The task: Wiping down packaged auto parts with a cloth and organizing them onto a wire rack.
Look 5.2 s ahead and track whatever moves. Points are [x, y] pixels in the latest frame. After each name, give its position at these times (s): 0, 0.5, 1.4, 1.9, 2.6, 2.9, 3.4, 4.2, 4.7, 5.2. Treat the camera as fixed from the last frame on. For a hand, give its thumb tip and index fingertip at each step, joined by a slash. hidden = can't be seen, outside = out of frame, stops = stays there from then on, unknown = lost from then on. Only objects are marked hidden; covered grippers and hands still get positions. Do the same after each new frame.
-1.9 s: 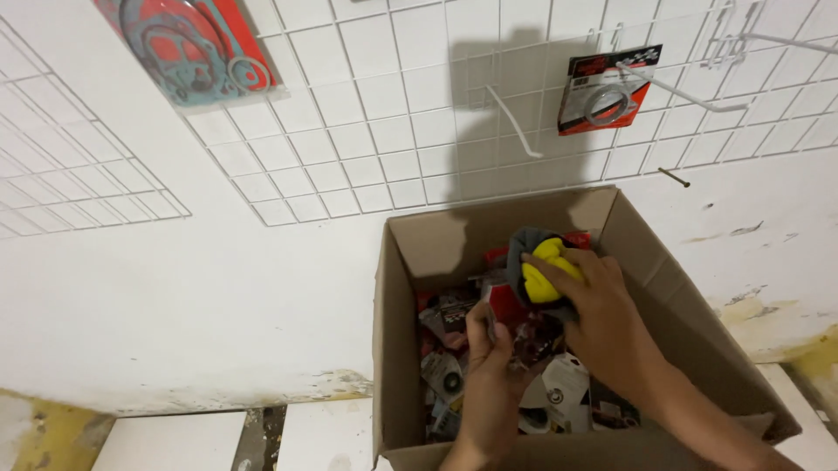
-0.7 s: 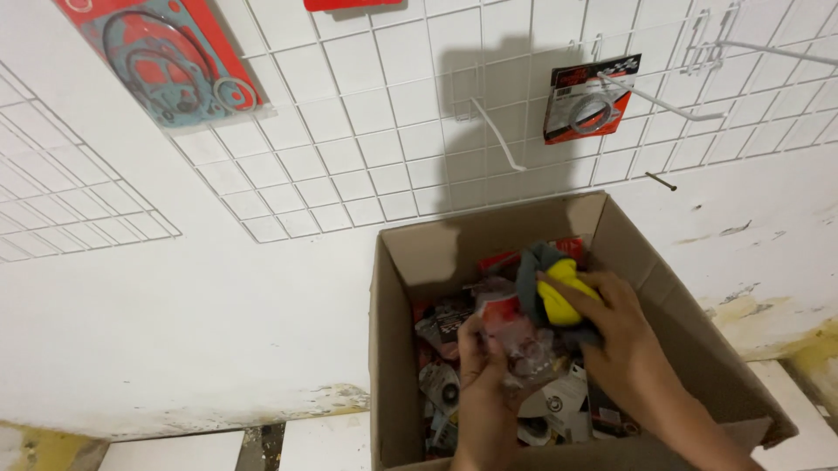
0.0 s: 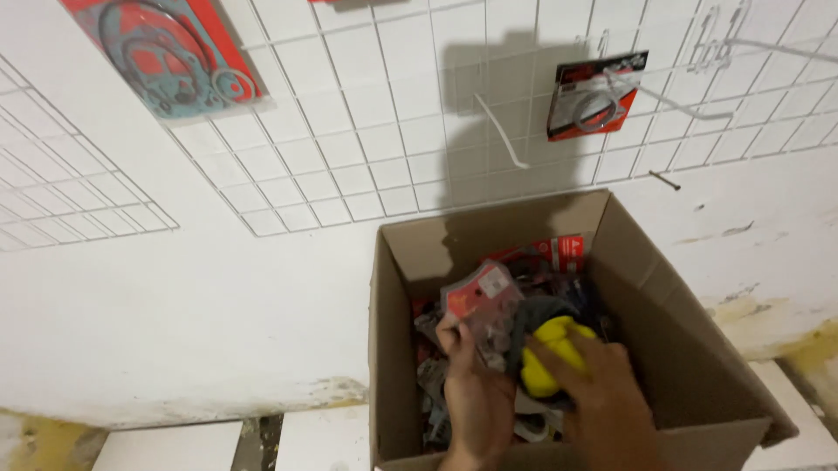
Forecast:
yellow and gray cloth: [547, 348] [539, 375] [521, 355] [508, 313] [555, 341] [556, 341] [562, 280] [557, 314] [527, 335] [546, 292]
red clear blister pack of small parts: [484, 311] [491, 313] [499, 297] [493, 302] [484, 309] [491, 308] [514, 320] [491, 311] [490, 287] [501, 308]
left hand: [455, 329]/[473, 315] [449, 328]/[493, 290] [453, 325]/[502, 299] [506, 346]/[486, 300] [465, 328]/[472, 297] [476, 326]/[488, 296] [495, 332]/[506, 294] [453, 322]/[499, 290] [464, 317]/[479, 291] [483, 319]/[514, 299]
right hand: [576, 410]/[532, 346] [550, 416]/[518, 371] [539, 388]/[500, 353] [547, 366]/[485, 306] [584, 401]/[532, 330] [579, 391]/[536, 334] [583, 323]/[540, 272] [589, 370]/[542, 305] [550, 380]/[503, 331] [589, 344]/[528, 283]

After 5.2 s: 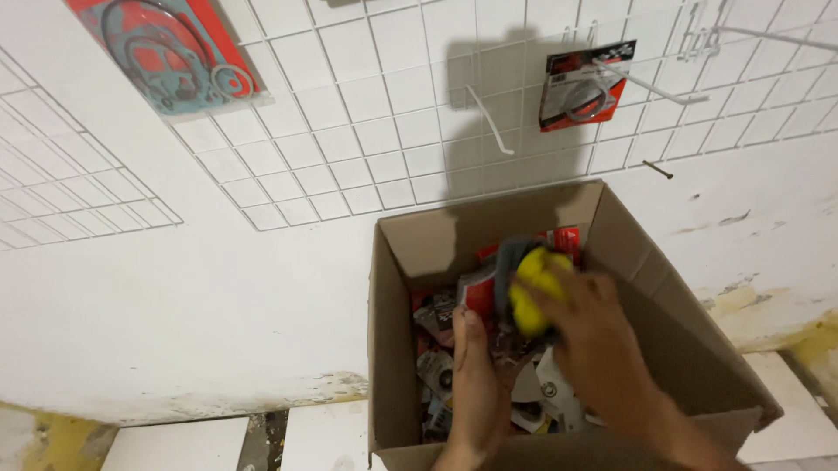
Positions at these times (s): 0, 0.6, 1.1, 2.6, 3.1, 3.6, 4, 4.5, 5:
yellow and gray cloth: [533, 288] [530, 310] [509, 337] [495, 321] [509, 345] [538, 291] [533, 305] [540, 381] [540, 381]
red clear blister pack of small parts: [487, 304] [491, 313] [473, 312] [489, 280] [483, 289] [493, 306] [471, 297] [495, 301] [608, 195]
left hand: [469, 314]/[500, 295] [450, 309]/[501, 275] [434, 308]/[494, 292] [445, 289]/[500, 287] [435, 273]/[512, 272] [450, 277]/[504, 266] [422, 266]/[462, 258] [457, 239]/[458, 243] [586, 246]/[545, 143]
right hand: [575, 338]/[514, 279] [522, 357]/[529, 297] [551, 377]/[498, 330] [539, 373]/[487, 304] [558, 406]/[495, 330] [575, 340]/[536, 278] [587, 339]/[527, 299] [517, 334]/[512, 313] [639, 263]/[633, 222]

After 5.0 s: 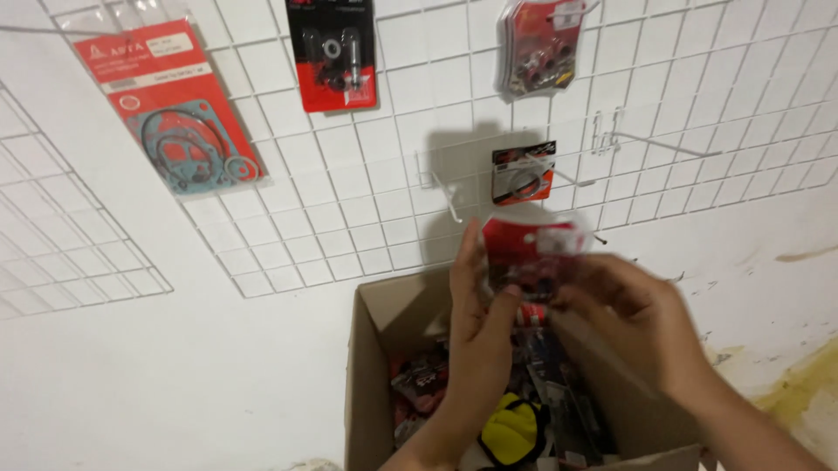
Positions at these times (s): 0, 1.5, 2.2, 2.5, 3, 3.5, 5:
yellow and gray cloth: [511, 429] hidden hidden hidden hidden hidden [498, 441]
red clear blister pack of small parts: [532, 258] [589, 48] [569, 50] [564, 45] [565, 35] [563, 39] hidden
left hand: [515, 296]/[478, 222] [550, 76]/[537, 14] [531, 68]/[525, 12] [529, 65]/[524, 12] [534, 65]/[525, 11] [531, 66]/[520, 34] [457, 383]/[453, 384]
right hand: [566, 311]/[557, 279] [618, 77]/[644, 27] [592, 72]/[615, 30] [588, 68]/[611, 26] [588, 66]/[613, 21] [588, 75]/[613, 30] [508, 440]/[474, 402]

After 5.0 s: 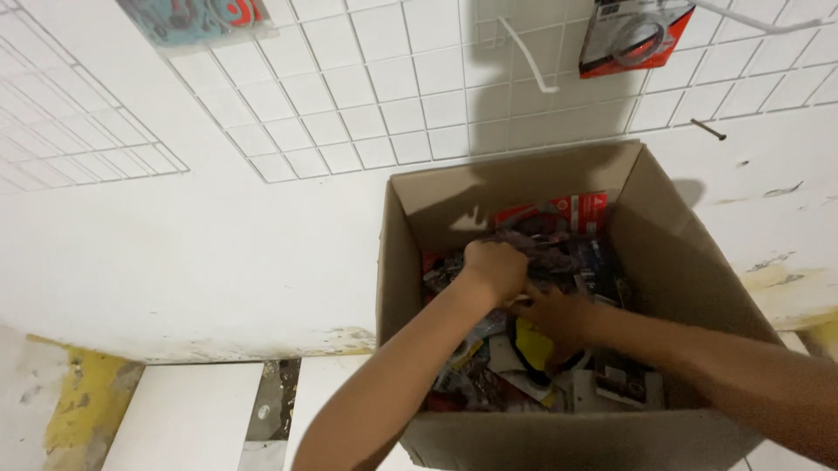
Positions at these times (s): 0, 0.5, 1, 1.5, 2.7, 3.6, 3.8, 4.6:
yellow and gray cloth: [537, 343] [602, 323] [613, 395] [615, 336] [641, 438] [616, 299] [600, 258] [524, 251]
white and yellow card pack with black ring seal: hidden hidden hidden [528, 397] [531, 405] [535, 283] [524, 276] [529, 302]
left hand: [504, 285]/[499, 286] [484, 342]/[481, 328] [490, 346]/[502, 324] [530, 234]/[506, 243] [511, 390]/[503, 365] [504, 216]/[550, 248] [500, 230]/[542, 246] [496, 239]/[540, 233]
right hand: [558, 349]/[521, 306] [558, 340]/[531, 307] [540, 386]/[553, 381] [553, 299]/[552, 292] [561, 401]/[553, 375] [558, 245]/[574, 236] [567, 216]/[595, 195] [533, 281]/[504, 242]

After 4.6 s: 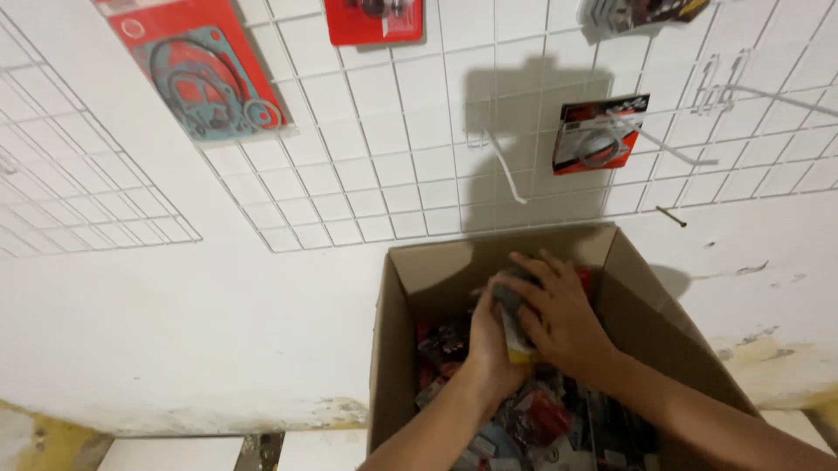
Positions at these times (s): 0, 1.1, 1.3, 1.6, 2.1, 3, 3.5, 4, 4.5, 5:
yellow and gray cloth: [516, 288] [506, 316] [523, 291] [507, 331] [514, 318] [510, 306] [518, 299] [524, 291] [520, 304] [519, 314]
white and yellow card pack with black ring seal: [520, 327] [500, 308] [517, 332] [493, 308] [506, 308] [510, 321] [511, 322] [522, 333] [514, 326] [505, 308]
left hand: [492, 279]/[530, 275] [478, 286]/[504, 265] [494, 289]/[529, 287] [468, 287]/[489, 267] [482, 287]/[506, 266] [487, 283]/[518, 274] [491, 279]/[515, 269] [494, 290]/[526, 281] [489, 274]/[525, 277] [471, 267]/[511, 257]
right hand: [524, 314]/[499, 280] [501, 345]/[489, 322] [518, 305]/[512, 282] [502, 355]/[490, 329] [508, 342]/[495, 321] [506, 320]/[505, 313] [514, 308]/[509, 298] [518, 290]/[520, 284] [515, 311]/[519, 300] [514, 333]/[508, 317]

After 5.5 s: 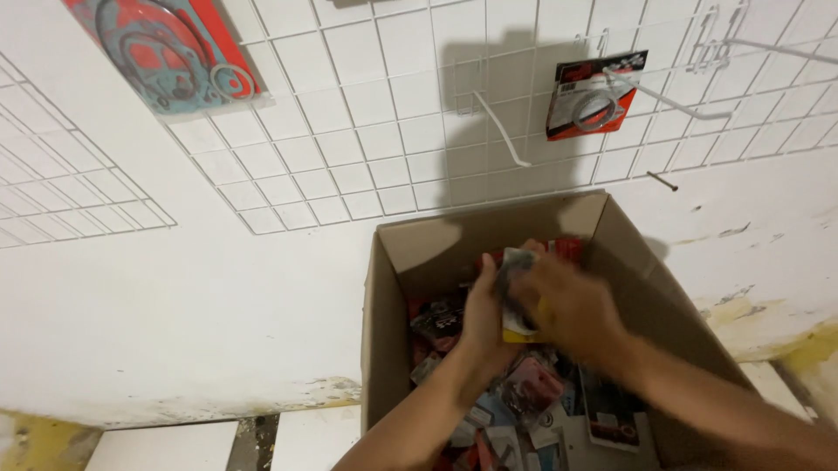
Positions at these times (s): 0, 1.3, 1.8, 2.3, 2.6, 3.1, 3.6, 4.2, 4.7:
yellow and gray cloth: [522, 280] [537, 265] [512, 308] [520, 257] [519, 264] [529, 248] [524, 275] [523, 256] [532, 248]
white and yellow card pack with black ring seal: [522, 297] [503, 271] [487, 268] [503, 283] [507, 287] [523, 299] [517, 305] [525, 301] [524, 295]
left hand: [481, 247]/[532, 247] [462, 241]/[491, 217] [453, 247]/[467, 218] [463, 249]/[496, 225] [475, 251]/[506, 230] [495, 266]/[519, 250] [496, 247]/[527, 237] [489, 254]/[521, 244] [489, 257]/[517, 243]
right hand: [515, 279]/[519, 277] [529, 268]/[531, 266] [509, 318]/[507, 302] [508, 264]/[506, 251] [503, 277]/[512, 264] [520, 254]/[519, 244] [501, 290]/[507, 272] [514, 258]/[518, 226] [521, 253]/[527, 228]

